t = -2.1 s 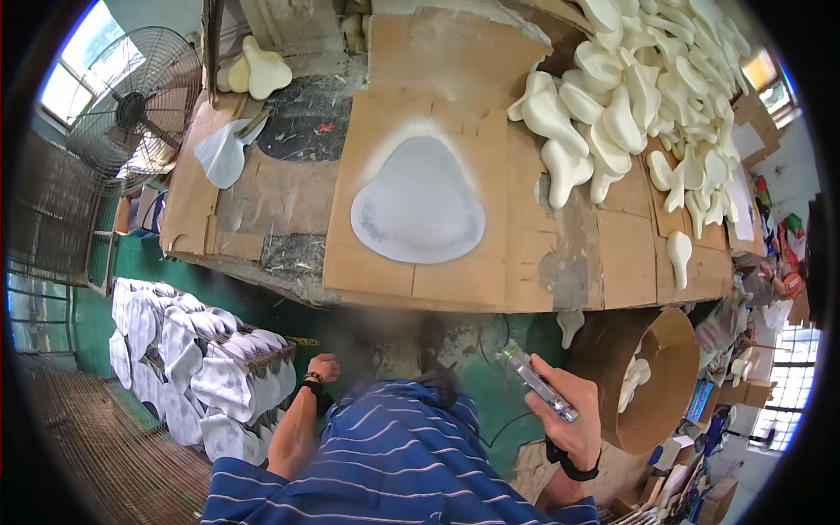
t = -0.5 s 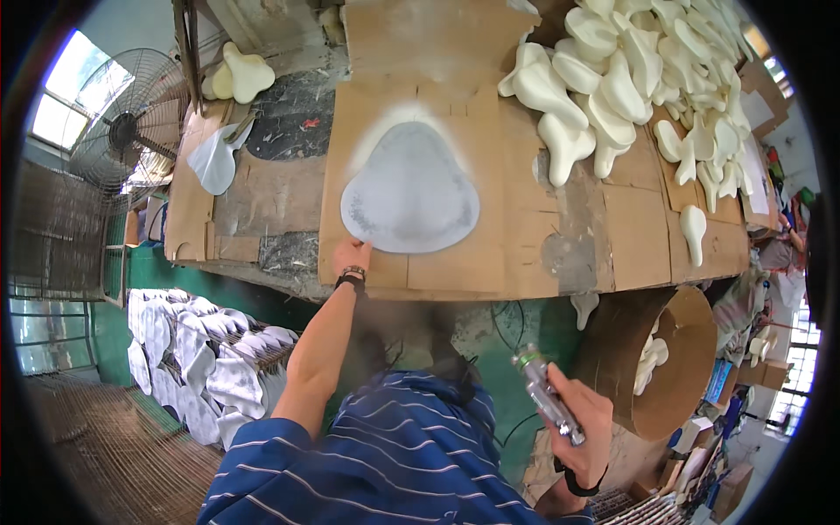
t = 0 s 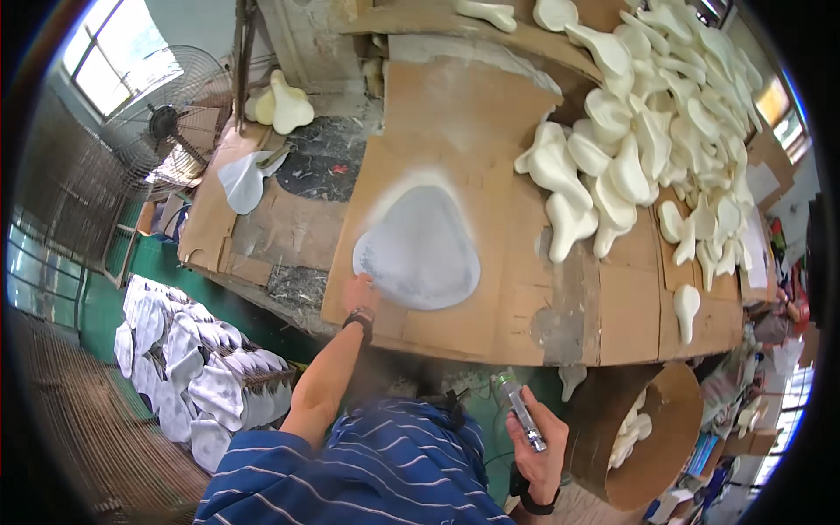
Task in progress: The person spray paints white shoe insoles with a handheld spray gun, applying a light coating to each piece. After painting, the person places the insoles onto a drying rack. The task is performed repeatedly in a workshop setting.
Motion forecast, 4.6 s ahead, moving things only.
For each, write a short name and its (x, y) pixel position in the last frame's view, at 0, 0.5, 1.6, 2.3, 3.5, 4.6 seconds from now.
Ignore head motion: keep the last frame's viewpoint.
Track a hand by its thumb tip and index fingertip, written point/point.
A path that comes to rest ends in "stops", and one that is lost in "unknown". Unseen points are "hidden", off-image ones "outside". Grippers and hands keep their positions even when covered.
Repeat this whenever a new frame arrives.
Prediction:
metal spray gun: (521, 412) (510, 387) (413, 254) hidden hidden hidden
grey saddle-shaped fabric piece: (417, 251) (410, 246) (134, 366) (109, 371) (90, 321) (93, 325)
left hand: (373, 288)/(367, 277) (386, 259)/(391, 255) (216, 375)/(208, 356) (169, 385)/(172, 387) (107, 346)/(107, 341) (90, 341)/(93, 345)
right hand: (512, 423)/(526, 390) (507, 396)/(510, 371) (413, 281)/(418, 252) (326, 283)/(333, 261) (195, 258)/(193, 232) (170, 331)/(171, 334)

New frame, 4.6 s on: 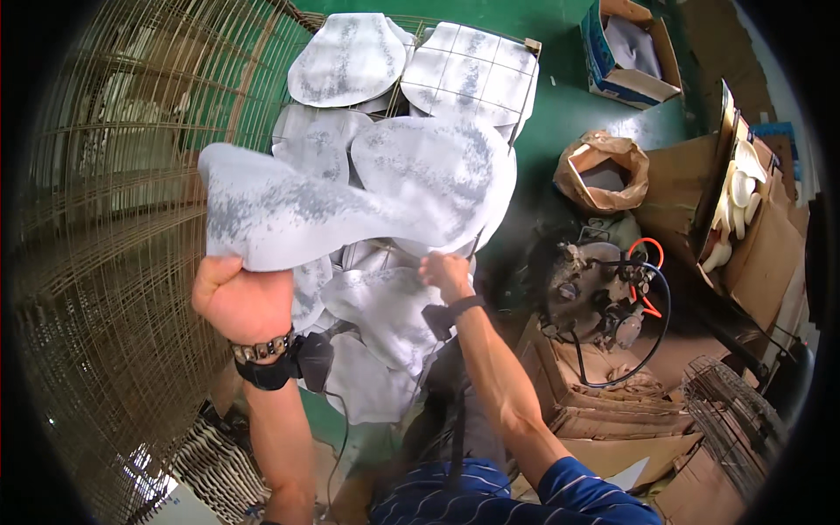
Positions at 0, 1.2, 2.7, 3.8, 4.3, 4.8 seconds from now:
grey saddle-shaped fabric piece: (295, 213) (443, 51) (455, 42) stops
hinged wire rack shelf: hidden hidden hidden (75, 315) (317, 394) (320, 369)
left hand: (226, 263)/(236, 187) (394, 79)/(401, 57) (281, 405)/(278, 385) (185, 487)/(164, 495) (387, 496)/(375, 487) (396, 482)/(396, 466)
right hand: (436, 253)/(432, 255) (508, 315)/(505, 309) (505, 428)/(512, 415) (503, 455)/(551, 446) (500, 459)/(544, 454) (509, 454)/(548, 454)

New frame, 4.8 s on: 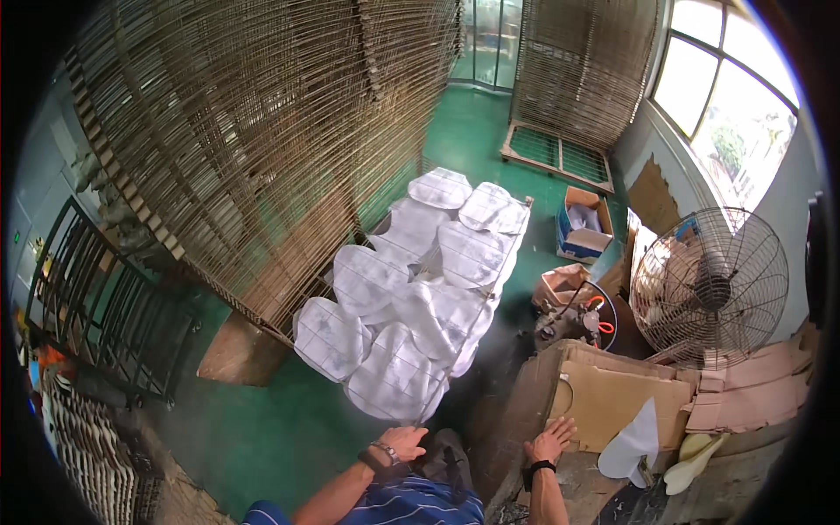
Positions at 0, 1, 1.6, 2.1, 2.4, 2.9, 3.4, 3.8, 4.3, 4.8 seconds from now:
hinged wire rack shelf: (413, 289) (425, 297) (426, 284) (428, 277) (428, 274) (420, 280) (422, 272) (418, 279) stops
left hand: (422, 450)/(424, 432) (427, 399)/(432, 386) (430, 381)/(434, 376) (422, 380)/(427, 375) (419, 382)/(425, 373) (432, 381)/(435, 379) (437, 389)/(441, 382) (330, 445)/(332, 448) (344, 439)/(349, 437) (299, 474)/(303, 467)
right hand: (528, 445)/(566, 419) (533, 433)/(564, 421) (527, 434)/(557, 427) (527, 434)/(554, 428) (530, 434)/(557, 426) (535, 433)/(565, 421) (505, 486)/(529, 482) outside outside outside

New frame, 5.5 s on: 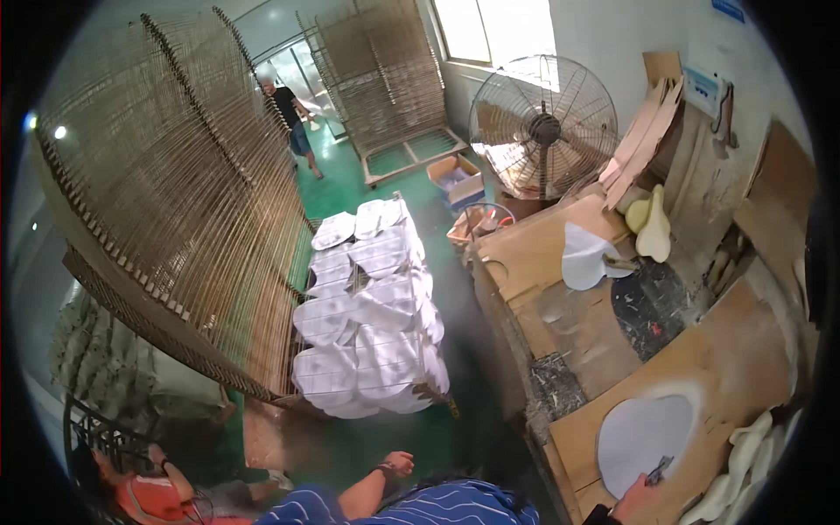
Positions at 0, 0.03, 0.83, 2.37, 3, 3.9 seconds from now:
metal spray gun: (658, 471) (657, 476) hidden (590, 522) outside outside
left hand: (408, 466)/(413, 457) (411, 462)/(416, 454) (404, 472)/(408, 472) (428, 494)/(431, 488) (429, 484)/(435, 479) (445, 469)/(450, 464)
right hand: (645, 471)/(659, 467) (649, 478)/(661, 475) (577, 511)/(588, 508) outside outside outside

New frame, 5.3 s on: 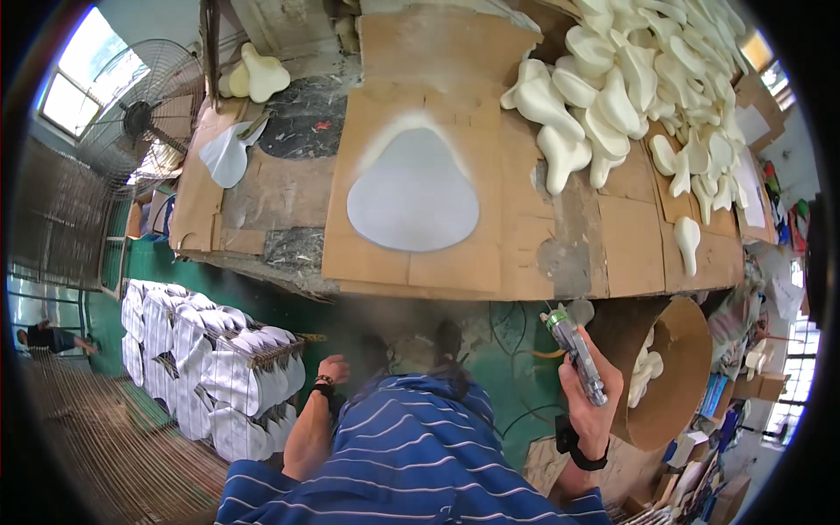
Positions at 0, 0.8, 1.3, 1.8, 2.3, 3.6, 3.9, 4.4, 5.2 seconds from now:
metal spray gun: (575, 352) (476, 307) (423, 308) (377, 339) (400, 360) (601, 397) (608, 395) (624, 395) (619, 425)
white foam saddle: hidden (595, 254) (595, 254) (595, 254) (595, 254) (595, 254) (544, 234) (529, 233) (553, 238)
left hand: (343, 365)/(343, 356) (359, 365)/(356, 359) (340, 337)/(341, 341) (331, 320)/(328, 319) (337, 326)/(342, 321) (552, 261)/(538, 247) (508, 246)/(499, 239) (469, 290)/(468, 292) (502, 248)/(502, 240)
right hand: (565, 368)/(580, 331) (460, 331)/(453, 303) (421, 326)/(425, 285) (368, 357)/(401, 312) (386, 372)/(419, 337) (592, 406)/(607, 384) (600, 407)/(615, 377) (615, 403)/(631, 380) (613, 430)/(628, 408)

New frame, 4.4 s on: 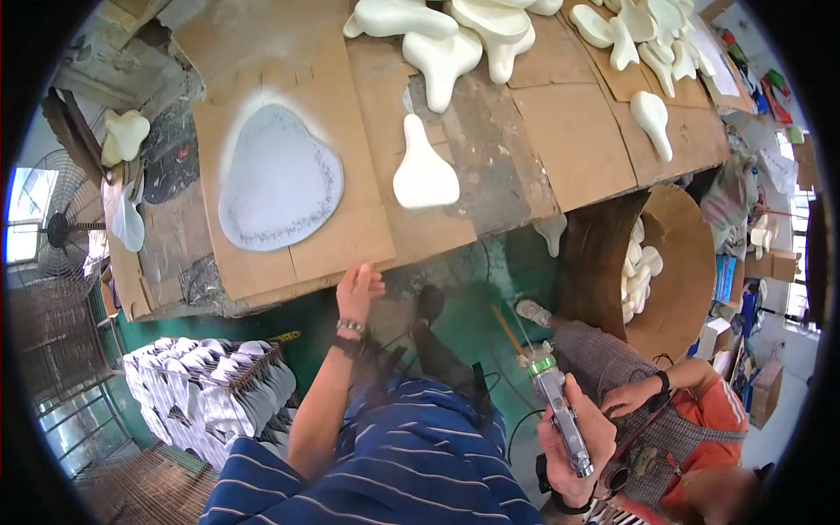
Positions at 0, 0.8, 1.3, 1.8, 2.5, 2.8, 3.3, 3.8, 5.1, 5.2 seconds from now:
metal spray gun: (558, 407) (564, 436) (561, 444) (447, 419) (215, 370) (187, 368) (201, 372) (236, 382) (338, 356) (349, 355)
white foam saddle: (424, 171) (435, 175) (435, 178) (342, 211) hidden hidden hidden hidden hidden hidden
left hand: (366, 265)/(372, 264) (395, 200)/(395, 189) (392, 208)/(396, 196) (338, 263)/(338, 254) (294, 276)/(296, 271) (304, 276)/(306, 266) (293, 288)/(293, 276) (286, 291)/(286, 282) (279, 286)/(280, 281) (279, 286)/(280, 281)
right hand: (543, 420)/(571, 379) (555, 444)/(579, 408) (545, 458)/(571, 420) (445, 442)/(448, 411) (224, 407)/(228, 370) (193, 397)/(196, 370) (212, 390)/(191, 348) (237, 389)/(230, 353) (343, 375)/(325, 318) (348, 373)/(336, 315)

